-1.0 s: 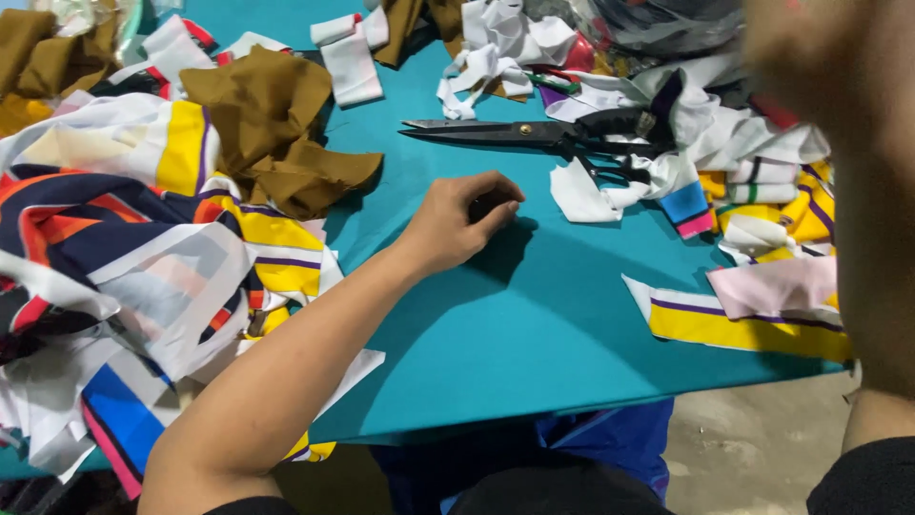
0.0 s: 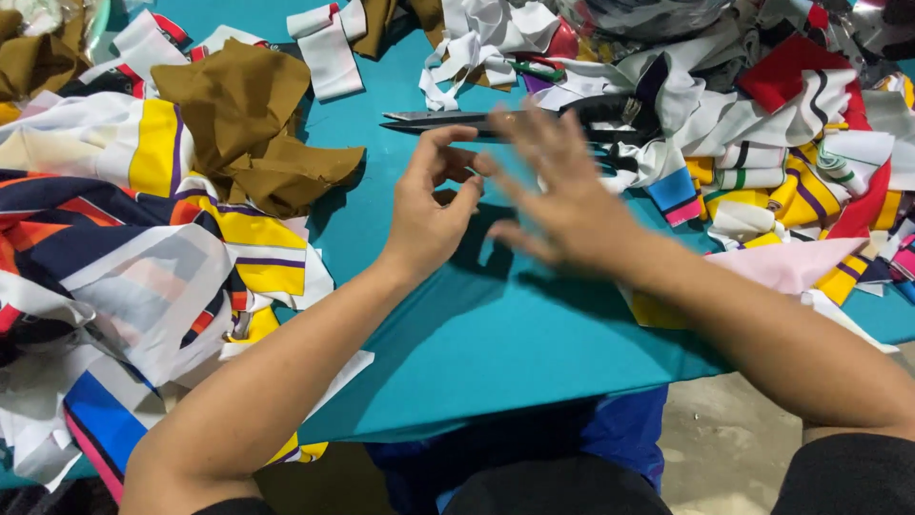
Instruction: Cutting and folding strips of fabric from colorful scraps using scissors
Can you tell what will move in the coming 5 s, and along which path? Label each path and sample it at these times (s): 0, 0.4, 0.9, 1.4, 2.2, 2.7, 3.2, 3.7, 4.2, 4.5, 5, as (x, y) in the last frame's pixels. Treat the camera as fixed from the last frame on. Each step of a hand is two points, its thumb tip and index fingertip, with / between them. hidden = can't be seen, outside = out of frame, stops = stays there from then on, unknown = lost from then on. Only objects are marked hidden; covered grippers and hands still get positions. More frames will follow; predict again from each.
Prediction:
small white fabric scrap: (573, 182) (573, 182) (611, 180) (619, 188) (611, 140) (605, 127) (595, 140) (594, 148) (587, 168) (610, 166) (572, 173)
yellow fabric strip with purple and white stripes: (655, 309) (655, 309) (655, 309) (655, 309) (655, 309) (655, 309) (655, 309) (655, 309) (655, 309) (655, 309) (725, 293)
left hand: (484, 174)/(481, 141) (537, 236)/(553, 186) (586, 184)/(585, 180) (592, 207)/(608, 183) (595, 158)/(614, 125) (590, 135)/(606, 105) (599, 135)/(595, 112) (596, 167)/(599, 132) (611, 177)/(595, 152) (623, 190)/(624, 172) (635, 266)/(642, 273)
right hand: (491, 228)/(482, 155) (671, 62)/(653, 31) (622, 103)/(622, 51) (629, 100)/(631, 78) (598, 151)/(590, 109) (611, 131)/(594, 99) (604, 143)/(582, 116) (606, 138)/(589, 103) (671, 81)/(675, 69) (684, 59)/(676, 61) (658, 72)/(654, 67)

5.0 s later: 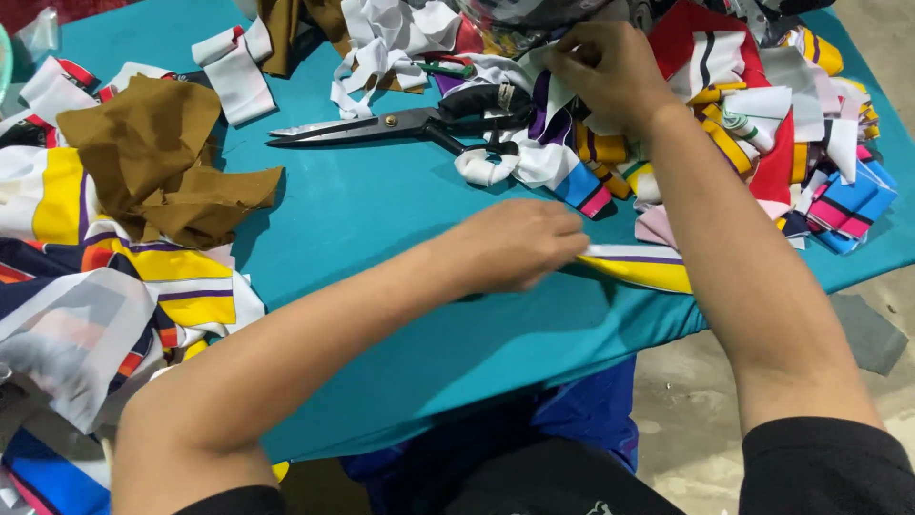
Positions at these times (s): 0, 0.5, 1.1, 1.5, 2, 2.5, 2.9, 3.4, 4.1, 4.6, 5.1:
yellow fabric strip with purple and white stripes: (638, 267) (515, 239) (502, 226) (446, 210) (400, 200) (379, 255) (420, 225) (500, 101) (386, 223) (408, 225) (359, 208)
left hand: (554, 252)/(561, 258) (285, 187)/(283, 165) (397, 212)/(395, 211) (310, 174)/(309, 161) (336, 181)/(328, 177) (235, 154)/(241, 135) (388, 227)/(377, 163) (408, 268)/(403, 290) (325, 197)/(334, 178) (382, 228)/(364, 159) (245, 167)/(275, 162)
right hand: (550, 59)/(549, 55) (539, 74)/(538, 56) (524, 82)/(532, 63) (479, 130)/(460, 78) (400, 218)/(389, 179) (382, 281)/(369, 291) (403, 231)/(369, 239) (470, 118)/(450, 45) (367, 263)/(385, 299) (394, 235)/(352, 206) (377, 255)/(357, 215)

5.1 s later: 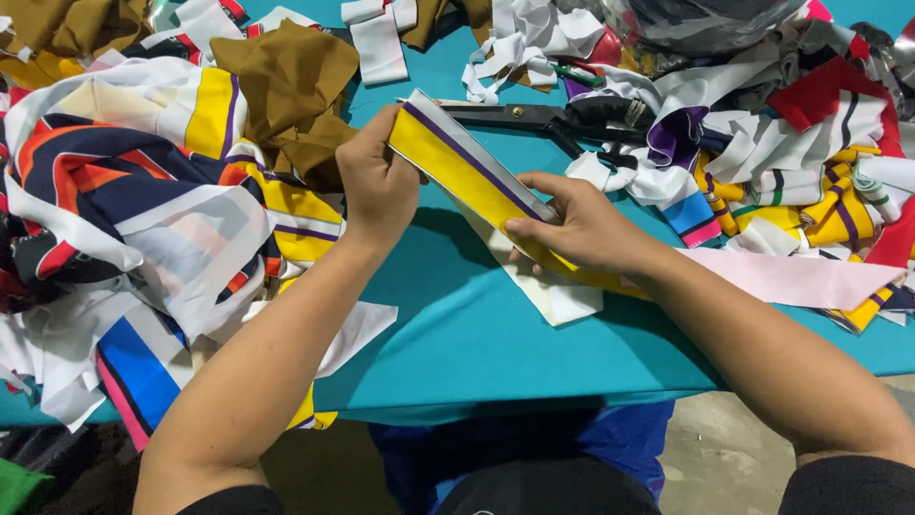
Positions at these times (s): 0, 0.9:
yellow fabric strip with purple and white stripes: (486, 183) (466, 144)
left hand: (412, 117)/(439, 119) (350, 89)/(328, 53)
right hand: (508, 229)/(489, 188) (544, 207)/(537, 172)

